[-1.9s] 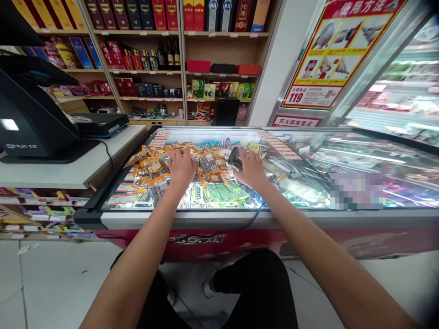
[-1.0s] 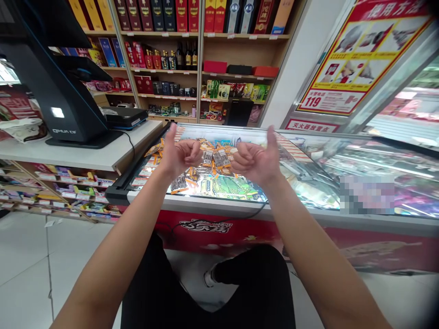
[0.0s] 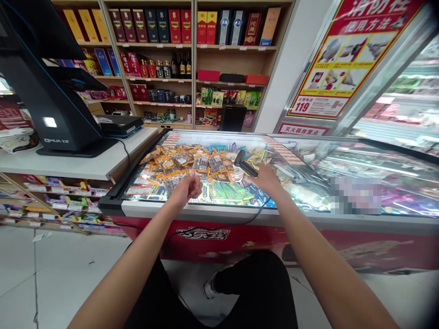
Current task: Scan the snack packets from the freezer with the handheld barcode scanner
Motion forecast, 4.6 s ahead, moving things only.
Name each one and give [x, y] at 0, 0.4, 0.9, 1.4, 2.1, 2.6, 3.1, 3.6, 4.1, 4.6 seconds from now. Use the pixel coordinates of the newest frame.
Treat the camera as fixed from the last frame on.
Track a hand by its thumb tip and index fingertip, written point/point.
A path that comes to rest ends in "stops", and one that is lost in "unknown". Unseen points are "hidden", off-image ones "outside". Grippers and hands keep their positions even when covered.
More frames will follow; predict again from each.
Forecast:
black handheld barcode scanner: [246, 165] [243, 153] [205, 143] [213, 151] [222, 157] [209, 150] [217, 156] [213, 152] stops
orange-edged clear snack packet: hidden [219, 163] [219, 163] [228, 155] [242, 144] hidden hidden hidden hidden hidden
orange-edged clear snack packet: hidden hidden hidden [226, 158] [225, 160] [224, 162] [239, 143] [236, 144] hidden hidden
left hand: [196, 170]/[195, 188] [224, 175]/[219, 177] [212, 140]/[210, 144] [218, 146]/[215, 155] [225, 157]/[219, 166] [211, 141]/[211, 157] [219, 149]/[218, 167] [213, 144]/[215, 162] [212, 140]/[215, 158] [213, 140]/[216, 154]
right hand: [247, 175]/[258, 165] [239, 168]/[242, 169] [222, 158]/[224, 161] unknown

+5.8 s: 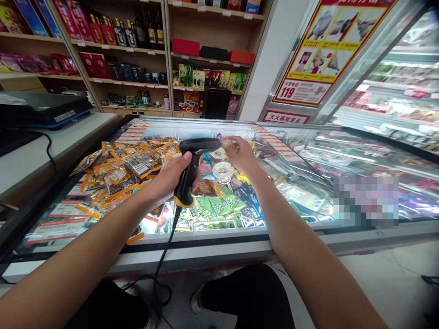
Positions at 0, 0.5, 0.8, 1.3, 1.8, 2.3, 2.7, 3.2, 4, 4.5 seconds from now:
black handheld barcode scanner: [191, 164] [176, 150] [180, 153] [187, 158] [185, 156] [184, 156] [183, 153] [183, 153] [192, 161] [168, 143]
orange-edged clear snack packet: [206, 188] [201, 187] [218, 151] [224, 143] [222, 150] [240, 158] hidden hidden hidden hidden
orange-edged clear snack packet: hidden hidden hidden hidden hidden hidden [197, 162] [198, 160] [219, 152] hidden
left hand: [193, 148]/[196, 179] [172, 127]/[185, 152] [181, 134]/[189, 159] [187, 146]/[195, 170] [185, 143]/[191, 174] [186, 143]/[190, 169] [183, 141]/[192, 163] [183, 140]/[189, 167] [198, 159]/[191, 175] [167, 125]/[176, 147]
right hand: [224, 144]/[224, 139] [200, 201]/[192, 181] [217, 143]/[205, 145] [232, 130]/[209, 138] [214, 144]/[213, 143] [230, 158]/[240, 150] [200, 167]/[193, 153] [200, 158]/[199, 157] [224, 139]/[225, 148] [240, 146]/[238, 137]

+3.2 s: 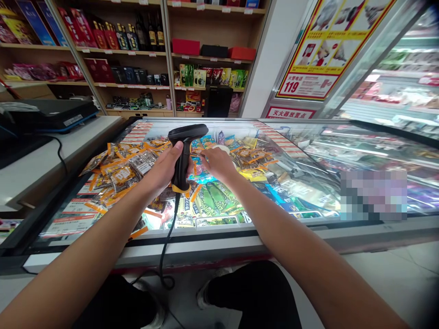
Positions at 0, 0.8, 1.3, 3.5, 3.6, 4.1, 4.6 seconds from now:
black handheld barcode scanner: [184, 151] [193, 159] [169, 142] [182, 151] [178, 147] [179, 147] [181, 150]
orange-edged clear snack packet: [200, 159] [220, 150] hidden hidden hidden hidden hidden
orange-edged clear snack packet: hidden hidden hidden [244, 134] [245, 147] hidden hidden
orange-edged clear snack packet: hidden hidden hidden hidden hidden [192, 167] [202, 160]
left hand: [183, 138]/[190, 165] [198, 156]/[192, 172] [167, 125]/[177, 146] [183, 143]/[187, 160] [177, 136]/[184, 155] [180, 136]/[183, 155] [182, 140]/[187, 157]
right hand: [201, 156]/[200, 156] [225, 137]/[226, 145] [241, 143]/[239, 134] [258, 123]/[258, 131] [251, 133]/[253, 135] [193, 176]/[188, 160] unknown

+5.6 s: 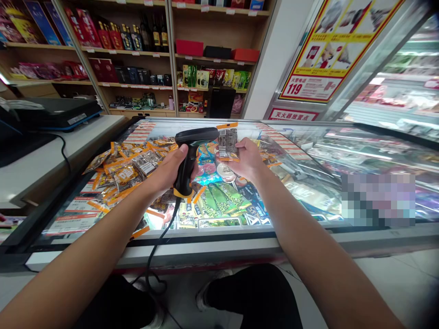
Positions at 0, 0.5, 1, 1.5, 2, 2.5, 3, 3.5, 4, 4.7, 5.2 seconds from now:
black handheld barcode scanner: [190, 154] [176, 144] [178, 145] [190, 157] [189, 156] [170, 139] [172, 141] [193, 162] [197, 163] [171, 143] [171, 143]
orange-edged clear snack packet: hidden hidden [197, 182] [224, 146] [226, 145] hidden hidden hidden hidden hidden hidden
orange-edged clear snack packet: hidden hidden hidden hidden hidden hidden [187, 174] [225, 143] [225, 144] [245, 151] hidden
left hand: [188, 142]/[192, 171] [171, 125]/[185, 149] [174, 125]/[186, 148] [193, 142]/[194, 170] [191, 142]/[194, 167] [162, 116]/[178, 140] [167, 118]/[182, 142] [199, 156]/[192, 175] [202, 163]/[192, 176] [171, 122]/[177, 144] [172, 122]/[177, 144]
right hand: [233, 142]/[226, 140] [229, 156]/[236, 145] [200, 194]/[200, 188] [223, 159]/[224, 153] [226, 156]/[228, 152] [204, 158]/[205, 150] [181, 181]/[186, 169] [223, 142]/[227, 142] [227, 140]/[230, 141] [207, 162]/[205, 154] [201, 172]/[199, 155]

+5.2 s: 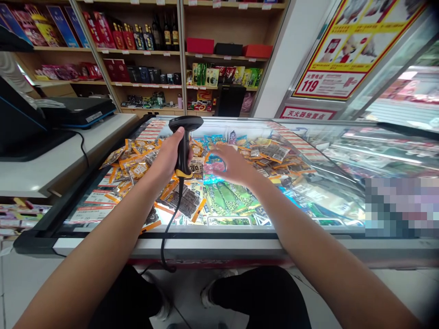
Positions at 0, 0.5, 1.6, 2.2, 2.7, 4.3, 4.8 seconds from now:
black handheld barcode scanner: [185, 140] [186, 141] [212, 166] [181, 136] [183, 136] [176, 133] [194, 147]
orange-edged clear snack packet: hidden [214, 156] [235, 145] hidden hidden hidden hidden
orange-edged clear snack packet: hidden hidden hidden hidden hidden [194, 155] [229, 128]
left hand: [187, 120]/[190, 142] [189, 123]/[191, 144] [217, 163]/[207, 180] [184, 120]/[186, 139] [183, 121]/[187, 141] [172, 111]/[183, 134] [197, 132]/[199, 160]
right hand: [211, 170]/[210, 153] [213, 152]/[213, 149] [239, 132]/[247, 147] [233, 146]/[237, 134] [202, 145]/[203, 140] [192, 159]/[193, 149] [235, 128]/[227, 125]

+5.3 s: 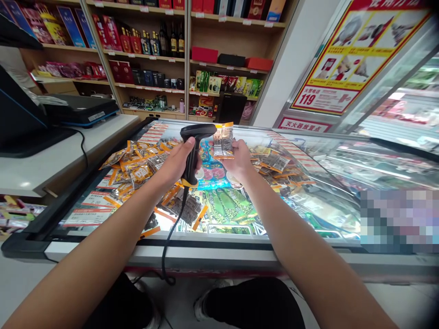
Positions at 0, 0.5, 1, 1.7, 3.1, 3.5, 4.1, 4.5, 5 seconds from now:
black handheld barcode scanner: [193, 149] [194, 149] [170, 136] [194, 153] [179, 135] [182, 137] [210, 165] [204, 158] [172, 133]
orange-edged clear snack packet: [192, 211] [192, 211] [192, 211] [223, 148] hidden hidden hidden hidden hidden
orange-edged clear snack packet: hidden hidden [170, 199] [170, 199] [175, 199] [221, 152] [231, 138] [235, 145] [223, 157]
left hand: [198, 133]/[198, 156] [198, 132]/[199, 156] [166, 113]/[177, 134] [200, 136]/[198, 159] [176, 115]/[186, 137] [183, 119]/[190, 140] [217, 157]/[209, 180] [213, 148]/[206, 167] [170, 112]/[178, 134]
right hand: [229, 137]/[220, 138] [232, 136]/[221, 138] [208, 168]/[213, 168] [223, 140]/[230, 143] [184, 210]/[171, 200] [219, 146]/[221, 155] [231, 131]/[231, 144] [237, 139]/[237, 145] [183, 176]/[185, 166]

